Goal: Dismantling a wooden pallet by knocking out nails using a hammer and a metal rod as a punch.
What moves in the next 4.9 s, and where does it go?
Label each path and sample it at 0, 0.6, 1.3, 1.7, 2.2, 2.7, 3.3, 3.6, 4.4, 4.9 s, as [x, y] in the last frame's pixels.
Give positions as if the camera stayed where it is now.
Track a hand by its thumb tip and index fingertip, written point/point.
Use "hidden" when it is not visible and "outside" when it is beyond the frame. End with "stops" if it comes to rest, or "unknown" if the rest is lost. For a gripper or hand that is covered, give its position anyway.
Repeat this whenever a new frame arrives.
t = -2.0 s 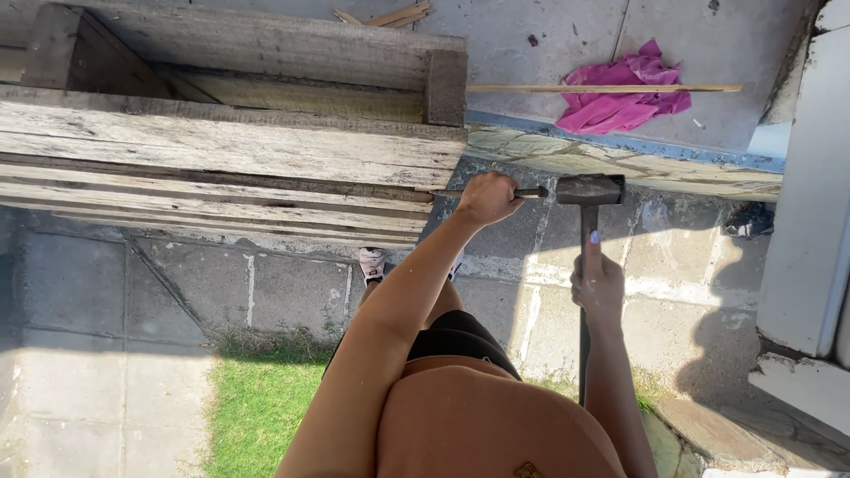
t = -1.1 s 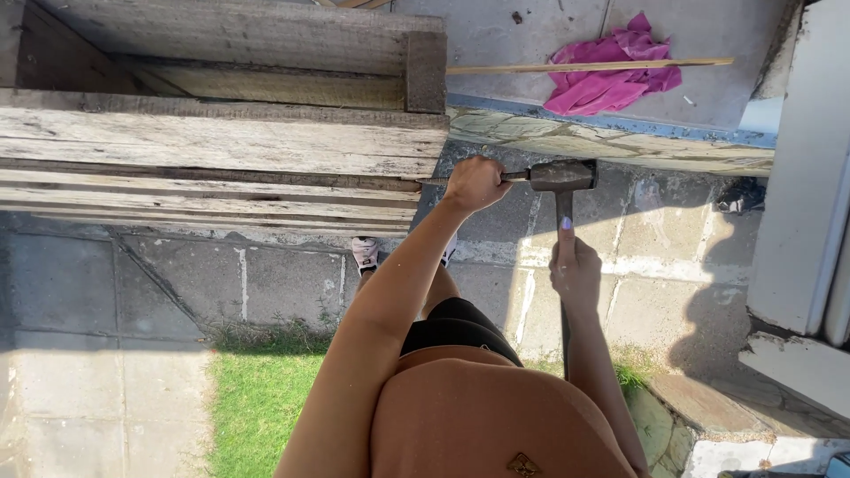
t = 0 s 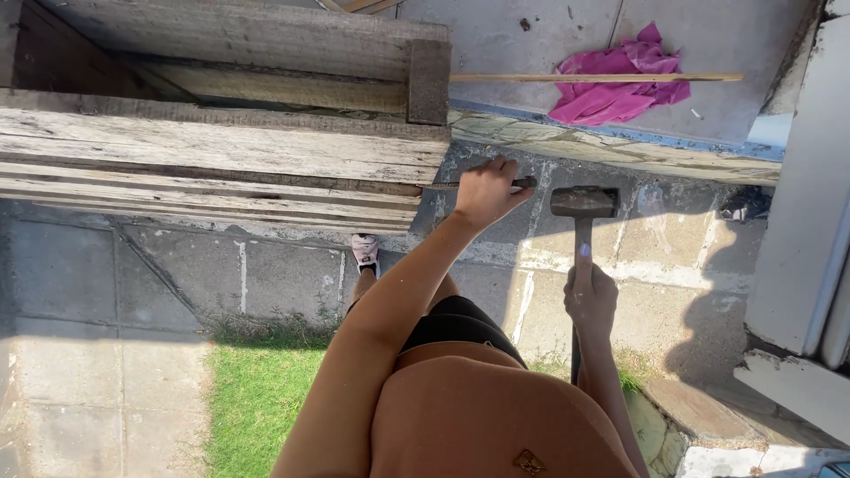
black-handled sledgehammer: [583, 247] [599, 232] [611, 292] [608, 295] [583, 310] [595, 313] [570, 311] [595, 313] [636, 295] [588, 300]
metal rod punch: [481, 185] [487, 173] [479, 183] [466, 178] [448, 219] [445, 233] [482, 183] [490, 168] [500, 149] [468, 214]
left hand: [528, 185]/[511, 182] [525, 163]/[514, 166] [521, 187]/[511, 189] [503, 181]/[491, 184] [479, 224]/[468, 236] [478, 242]/[467, 255] [520, 189]/[519, 184] [533, 160]/[521, 165] [530, 134]/[519, 144] [499, 224]/[505, 229]
right hand: [588, 248]/[568, 286] [607, 239]/[581, 277] [619, 296]/[593, 338] [616, 297]/[588, 340] [590, 316]/[567, 358] [603, 319]/[575, 358] [575, 316]/[552, 358] [599, 323]/[574, 363] [641, 301]/[611, 344] [591, 308]/[575, 353]

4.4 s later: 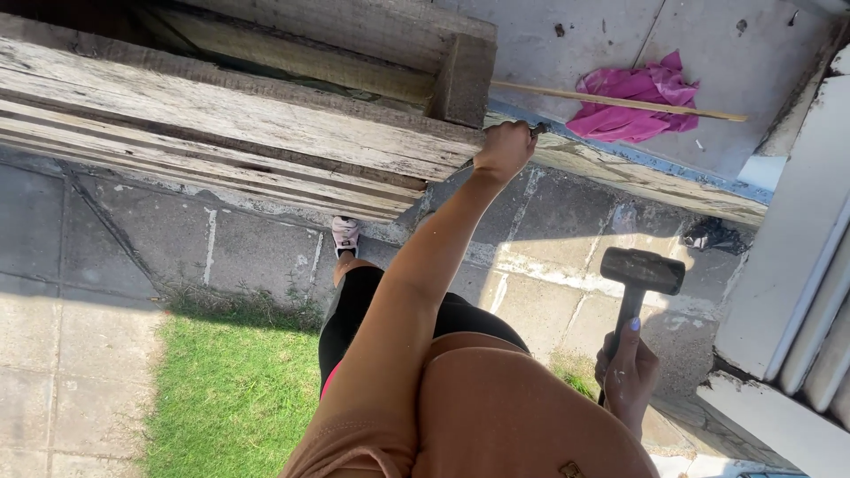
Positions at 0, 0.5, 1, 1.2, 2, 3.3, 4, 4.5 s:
black-handled sledgehammer: [631, 311] [587, 306] [558, 317] [559, 305] [525, 287] [523, 285] [509, 252] [517, 243]
metal rod punch: [505, 147] [471, 210] [444, 186] [436, 189] [468, 192] [460, 180] [451, 180] [449, 174]
left hand: [537, 138]/[525, 146] [500, 224]/[506, 230] [478, 190]/[469, 203] [473, 197]/[468, 202] [489, 208]/[494, 205] [491, 199]/[480, 194] [488, 193]/[479, 190] [480, 194]/[484, 186]
right hand: [636, 317]/[600, 355] [588, 318]/[566, 361] [554, 335]/[535, 379] [549, 321]/[524, 359] [512, 297]/[485, 338] [509, 293]/[482, 330] [502, 263]/[489, 306] [514, 255]/[498, 297]

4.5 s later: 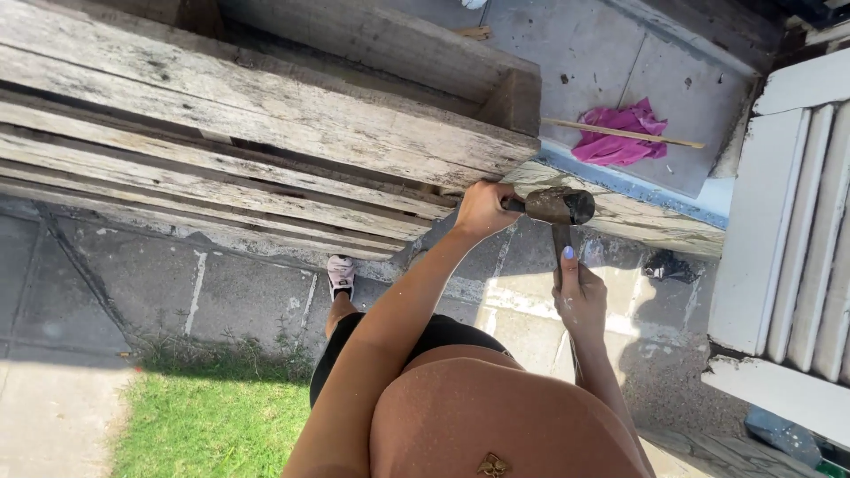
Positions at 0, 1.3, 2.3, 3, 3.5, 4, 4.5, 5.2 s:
black-handled sledgehammer: [563, 247] [648, 208] stops
metal rod punch: [485, 199] [485, 202] [478, 239] [490, 246] [491, 230] [488, 222] [492, 215] [509, 212]
left hand: [514, 216]/[516, 209] [517, 215]/[517, 211] [437, 242]/[439, 227] [450, 218]/[444, 219] [425, 225]/[410, 204] [413, 225]/[398, 196] [465, 231]/[450, 213] [520, 230]/[526, 216]
right hand: [571, 252]/[556, 291] [595, 156]/[587, 147] [483, 269]/[490, 255] [503, 258]/[508, 267] [502, 239]/[510, 246] [500, 230]/[508, 232] [503, 221]/[516, 226] [550, 188]/[530, 180]

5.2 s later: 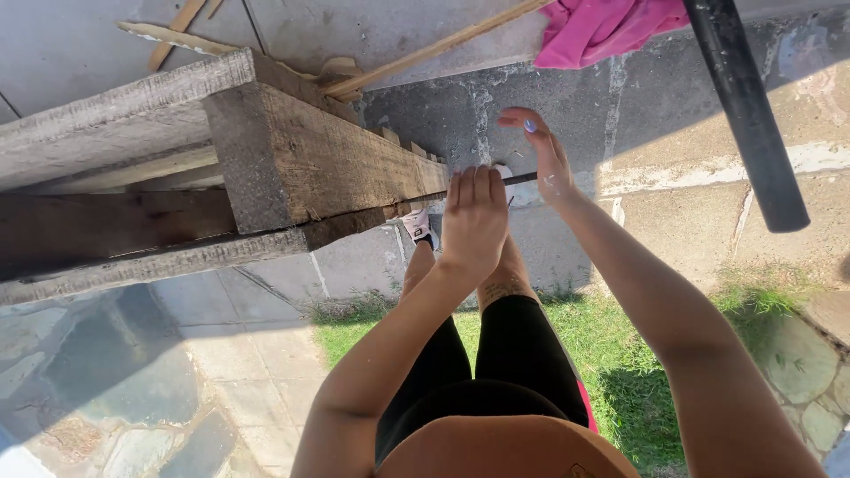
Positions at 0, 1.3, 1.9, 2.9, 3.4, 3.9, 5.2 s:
black-handled sledgehammer: [737, 86] [799, 129] [682, 255] [662, 261] [626, 250] [583, 252] [622, 266]
left hand: [501, 205]/[499, 187] [526, 181]/[523, 192] [525, 177]/[522, 185] [527, 183]/[525, 194] [522, 189]/[522, 199] [524, 183]/[522, 192] [519, 197]/[518, 207]
right hand: [527, 121]/[501, 110] [745, 242]/[692, 252] [669, 275]/[636, 307] [666, 282]/[642, 332] [633, 276]/[607, 323] [592, 270]/[574, 311] [633, 284]/[608, 330]

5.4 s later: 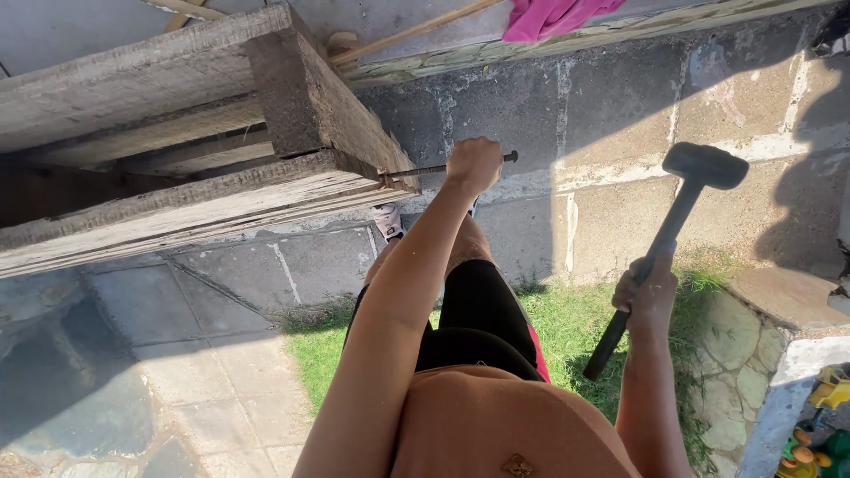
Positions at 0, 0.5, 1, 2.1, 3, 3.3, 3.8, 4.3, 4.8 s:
black-handled sledgehammer: [668, 232] [579, 248] [552, 240] [544, 231] [654, 214] [781, 36] outside outside outside
right hand: [660, 237]/[621, 271] [586, 248]/[573, 293] [561, 241]/[545, 282] [555, 237]/[538, 273] [643, 212]/[618, 249] [716, 81]/[711, 100] outside [733, 2]/outside [565, 121]/[544, 115]

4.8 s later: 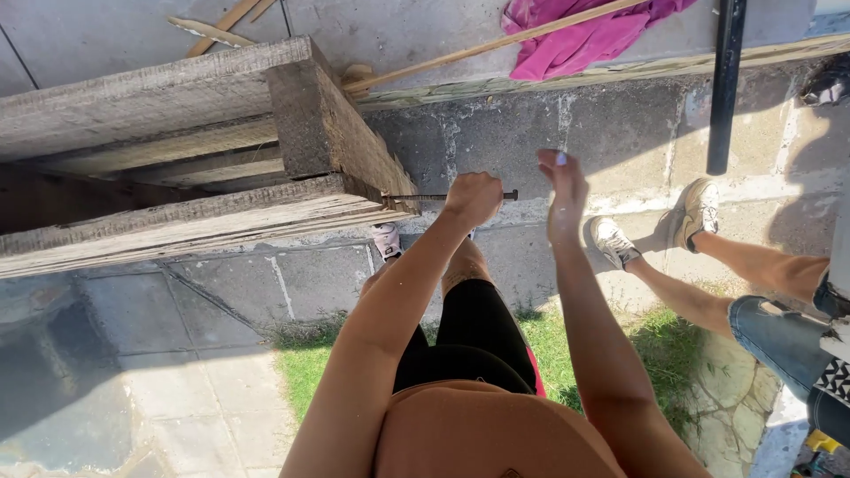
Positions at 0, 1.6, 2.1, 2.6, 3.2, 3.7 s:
metal rod punch: [450, 197] [447, 193] [442, 188] stops
left hand: [491, 197]/[487, 203] [339, 423]/[330, 409] unknown
right hand: [571, 150]/[551, 144] [464, 206]/[473, 194] [448, 197]/[466, 190] [435, 193]/[469, 200] [435, 190]/[465, 192] [435, 191]/[467, 191]

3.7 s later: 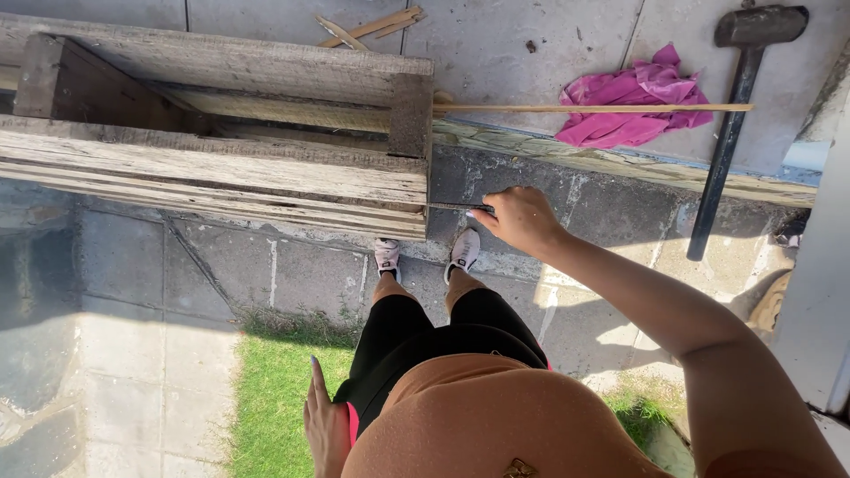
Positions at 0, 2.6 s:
metal rod punch: [475, 207] [470, 185]
right hand: [473, 212]/[498, 220] [481, 184]/[489, 177]

